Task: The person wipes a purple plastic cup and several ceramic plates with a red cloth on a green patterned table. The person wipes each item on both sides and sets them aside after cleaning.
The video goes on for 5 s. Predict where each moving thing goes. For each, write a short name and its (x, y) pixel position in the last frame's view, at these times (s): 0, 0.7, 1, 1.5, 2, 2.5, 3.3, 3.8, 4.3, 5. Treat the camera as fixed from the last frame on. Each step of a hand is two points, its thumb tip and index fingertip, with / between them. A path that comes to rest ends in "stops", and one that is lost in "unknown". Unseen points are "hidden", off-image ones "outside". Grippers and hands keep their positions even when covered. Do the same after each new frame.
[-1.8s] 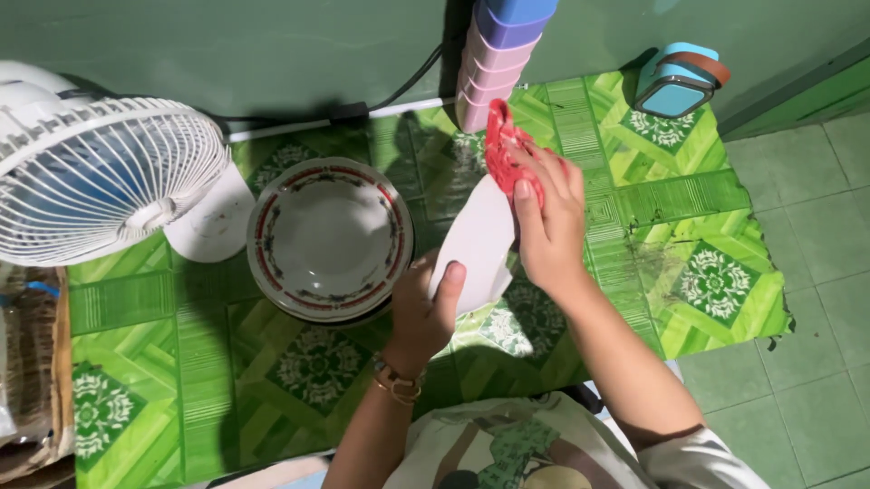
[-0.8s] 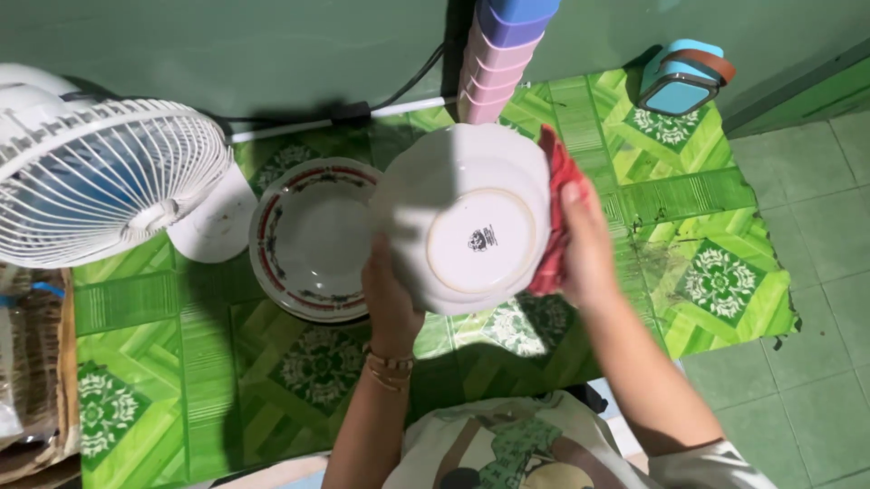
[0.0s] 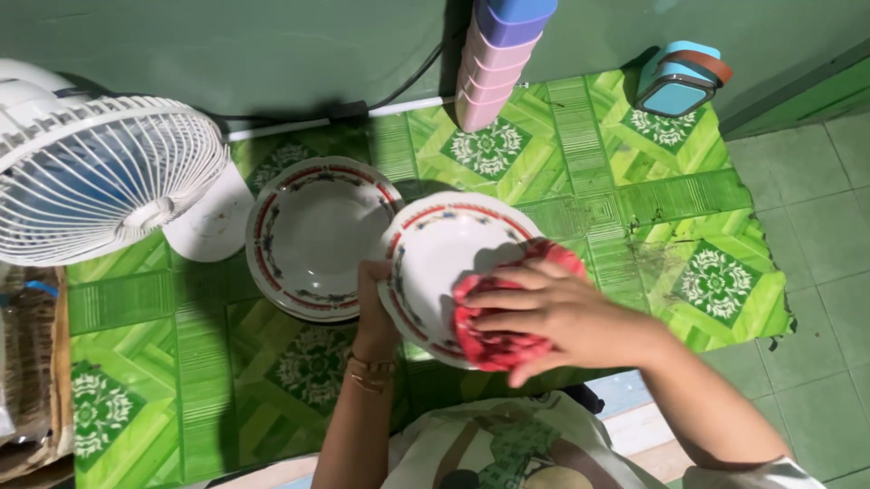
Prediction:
red cloth: (506, 310) (464, 231) (463, 280) (451, 268) (444, 254) (449, 222) (616, 262) (554, 202) (514, 161) (572, 198)
white plate with red patterned rim: (465, 278) (491, 269) (458, 243) (471, 254) (471, 252) (482, 257) (506, 238) (476, 236) (487, 239) (537, 224)
left hand: (382, 267)/(404, 263) (439, 304)/(413, 243) (402, 292)/(381, 253) (407, 297)/(392, 257) (410, 297)/(395, 250) (428, 284)/(403, 239) (402, 233)/(405, 183) (417, 247)/(431, 266) (449, 255)/(462, 267) (512, 273)/(500, 273)
right hand: (517, 392)/(478, 326) (454, 277)/(434, 228) (446, 331)/(419, 282) (444, 295)/(411, 252) (440, 289)/(418, 240) (444, 261)/(420, 213) (535, 291)/(569, 196) (540, 198)/(541, 184) (518, 186)/(506, 154) (575, 182)/(556, 175)

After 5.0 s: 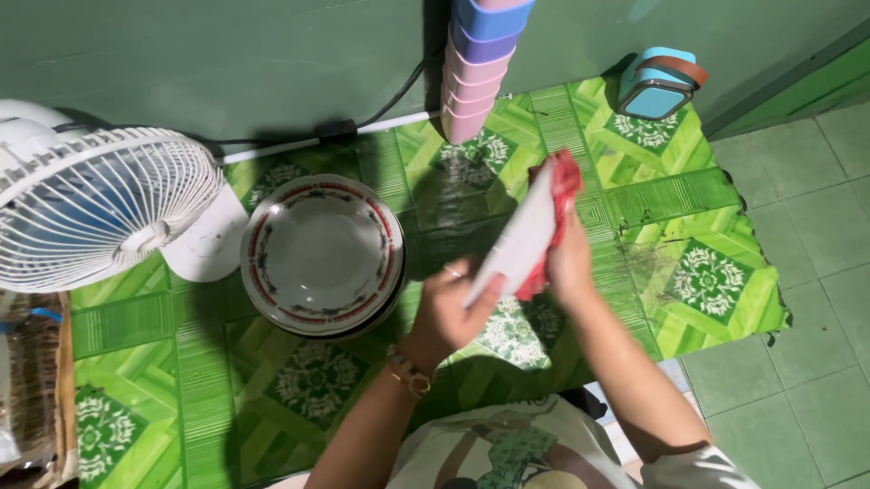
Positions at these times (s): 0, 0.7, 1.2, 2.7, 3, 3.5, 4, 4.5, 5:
red cloth: (557, 211) (544, 218) (521, 200) (373, 237) (424, 251) (450, 228) (461, 234) (442, 319) (589, 238)
white plate with red patterned rim: (521, 238) (482, 238) (467, 240) (473, 246) stops
white plate with red patterned rim: (322, 254) (322, 254) (322, 254) (411, 271) (422, 279) (446, 278) (451, 277) (440, 250) (467, 245)
left hand: (501, 286)/(489, 287) (473, 287)/(479, 275) (487, 324)/(480, 275) (366, 307)/(338, 257) (365, 318)/(342, 262) (390, 321)/(366, 257) (399, 309)/(376, 245) (357, 266)/(369, 241) (376, 241)/(389, 243)
right hand: (558, 195)/(541, 188) (525, 220)/(534, 220) (509, 210)/(520, 199) (359, 247)/(369, 182) (435, 290)/(410, 260) (436, 269)/(418, 225) (432, 275)/(416, 225) (411, 335)/(400, 315) (526, 276)/(543, 215)

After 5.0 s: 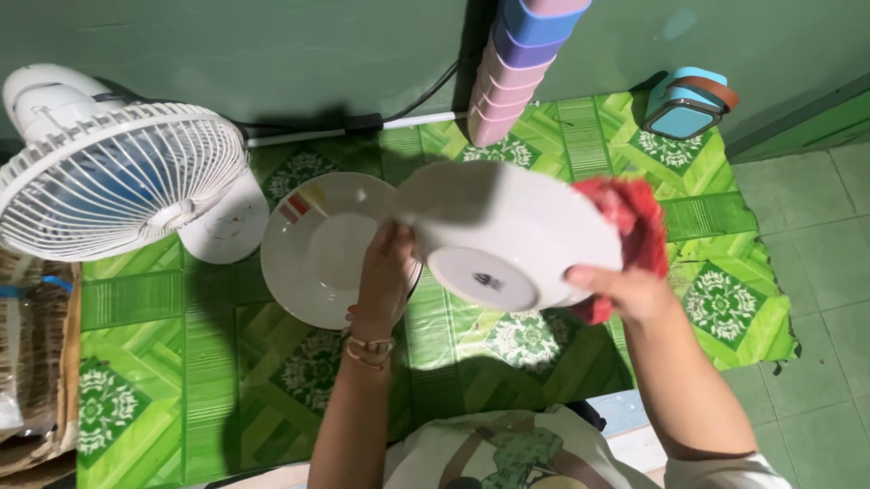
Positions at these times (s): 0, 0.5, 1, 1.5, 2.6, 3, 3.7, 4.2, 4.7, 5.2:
red cloth: (628, 238) (490, 201) (471, 243) (479, 295) (538, 175) (597, 241) (450, 289) (443, 281) (454, 244) (461, 222)
white plate with red patterned rim: (500, 236) (476, 238) (489, 233) (459, 219) (474, 230) (484, 229) (485, 280) (478, 278) stops
left hand: (407, 226)/(417, 230) (440, 254)/(454, 275) (441, 265)/(454, 285) (386, 263)/(406, 268) (397, 263)/(414, 295) (373, 236)/(405, 243) (430, 273)/(446, 280) (407, 300)/(415, 276) (418, 293)/(428, 259) (414, 303)/(418, 267)
right hand: (559, 272)/(583, 211) (494, 256)/(492, 200) (472, 273)/(462, 244) (447, 316)/(451, 292) (541, 163)/(516, 162) (558, 220)/(557, 172) (456, 320)/(438, 248) (451, 319)/(419, 263) (456, 279)/(436, 230) (463, 261)/(440, 211)

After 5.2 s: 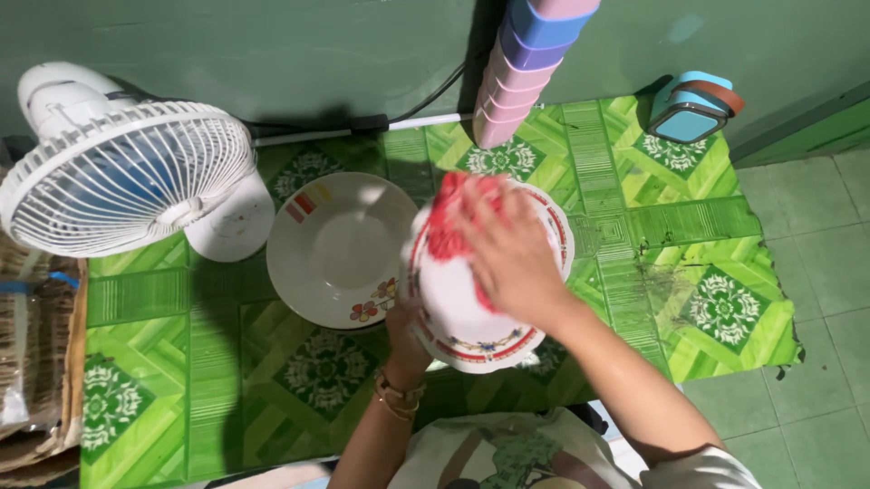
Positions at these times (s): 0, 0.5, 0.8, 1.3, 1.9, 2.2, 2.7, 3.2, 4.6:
red cloth: (465, 221) (479, 204) (438, 286) (453, 302) (589, 241) (540, 195) (484, 235) (467, 309) (512, 240)
white plate with red patterned rim: (480, 281) (475, 276) (467, 265) (451, 249) (471, 241) (478, 247) (485, 247) (463, 223) (492, 283)
left hand: (418, 303)/(422, 267) (413, 304)/(407, 257) (414, 286)/(396, 253) (370, 281)/(395, 261) (382, 255)/(396, 248) (435, 272)/(441, 297) (433, 273)/(446, 304) (375, 260)/(398, 263) (429, 285)/(439, 237)
right hand: (467, 260)/(444, 210) (469, 245)/(457, 195) (443, 313)/(420, 263) (457, 332)/(438, 294) (541, 259)/(564, 190) (520, 228)/(526, 184) (483, 252)/(482, 211) (442, 317)/(443, 307) (487, 278)/(480, 218)

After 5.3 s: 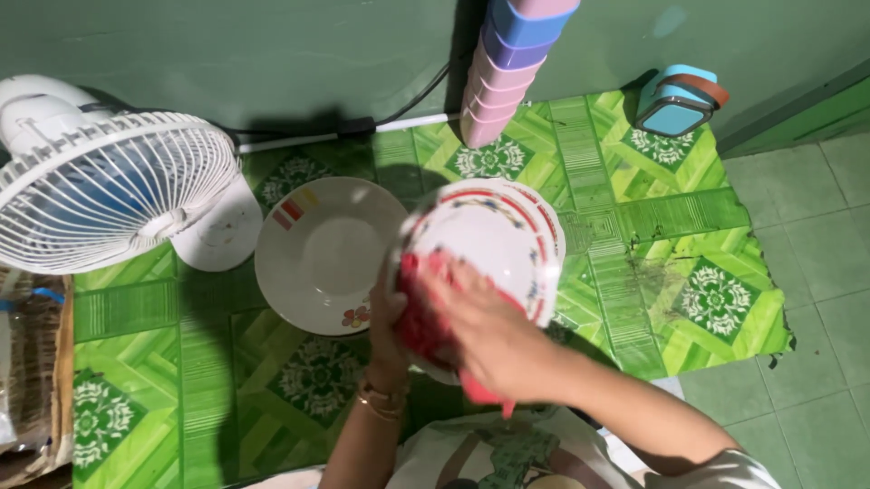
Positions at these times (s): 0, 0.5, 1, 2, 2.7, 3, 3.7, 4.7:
red cloth: (442, 310) (438, 299) (436, 285) (608, 266) (467, 283) (485, 259) (611, 217) (571, 248)
white plate with red patterned rim: (473, 283) (471, 278) (469, 279) (481, 263) (478, 251) (486, 249) (527, 269) (495, 253)
left hand: (396, 299)/(390, 240) (405, 299)/(398, 240) (404, 303)/(394, 248) (365, 259)/(371, 239) (431, 294)/(435, 282) (418, 274)/(435, 302) (542, 342)/(517, 326) (483, 317)/(480, 284)
right hand: (454, 338)/(431, 279) (462, 304)/(429, 236) (449, 301)/(429, 233) (536, 295)/(565, 218) (472, 309)/(450, 261) (470, 290)/(482, 247) (606, 203)/(561, 222) (551, 247)/(561, 232)

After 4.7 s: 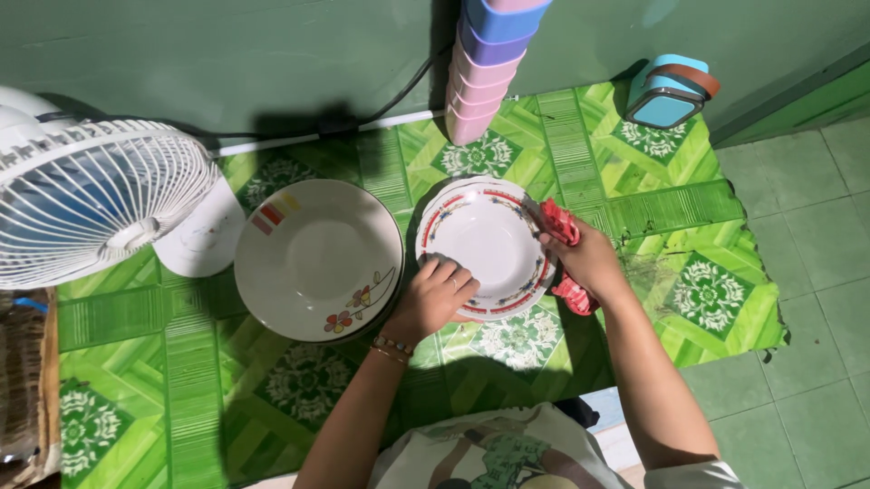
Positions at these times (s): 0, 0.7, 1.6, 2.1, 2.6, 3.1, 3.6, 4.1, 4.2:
red cloth: (563, 244) (557, 225) (410, 248) (422, 209) (396, 241) (401, 279) (411, 292) (425, 317) (418, 335)
white plate with flowers and colored stripes: (319, 259) (319, 259) (310, 267) (408, 281) (443, 274) (447, 281) (449, 280) (438, 276) (437, 278)
left hand: (475, 316)/(471, 282) (483, 325)/(472, 282) (267, 279)/(257, 278) (362, 302)/(332, 259) (379, 316)/(367, 269) (380, 315)/(375, 264) (384, 316)/(390, 282) (373, 296)/(374, 276) (361, 287)/(380, 296)
right hand: (543, 244)/(553, 229) (536, 225)/(552, 205) (379, 254)/(388, 245) (391, 193)/(433, 157) (415, 279)/(384, 245) (409, 312)/(384, 268) (425, 328)/(395, 296) (418, 394)/(392, 311) (436, 368)/(400, 320)

